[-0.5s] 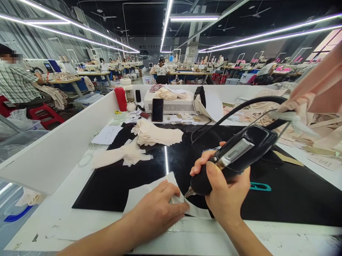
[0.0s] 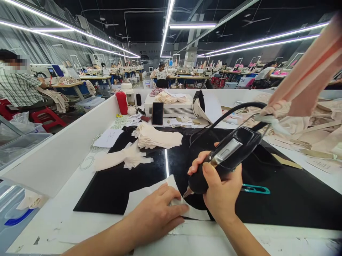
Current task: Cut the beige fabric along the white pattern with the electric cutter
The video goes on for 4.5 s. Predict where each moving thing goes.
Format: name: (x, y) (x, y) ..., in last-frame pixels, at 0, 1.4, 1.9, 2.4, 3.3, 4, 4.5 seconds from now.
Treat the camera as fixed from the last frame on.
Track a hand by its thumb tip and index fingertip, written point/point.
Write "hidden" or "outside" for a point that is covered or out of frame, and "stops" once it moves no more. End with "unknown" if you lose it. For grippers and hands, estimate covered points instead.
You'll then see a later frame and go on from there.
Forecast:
black electric cutter: (226, 158) (241, 141) stops
white curved fabric piece: (159, 196) (172, 206) (176, 224) (178, 228) (179, 234) (179, 237) (178, 239)
teal thread snips: (255, 189) hidden hidden hidden (186, 207) (185, 208) (188, 208)
left hand: (181, 218)/(189, 211) (181, 184)/(169, 185) (192, 199)/(181, 199) (190, 205)/(181, 202) (192, 210)/(179, 206) (193, 211)/(180, 208) (192, 212)/(182, 211)

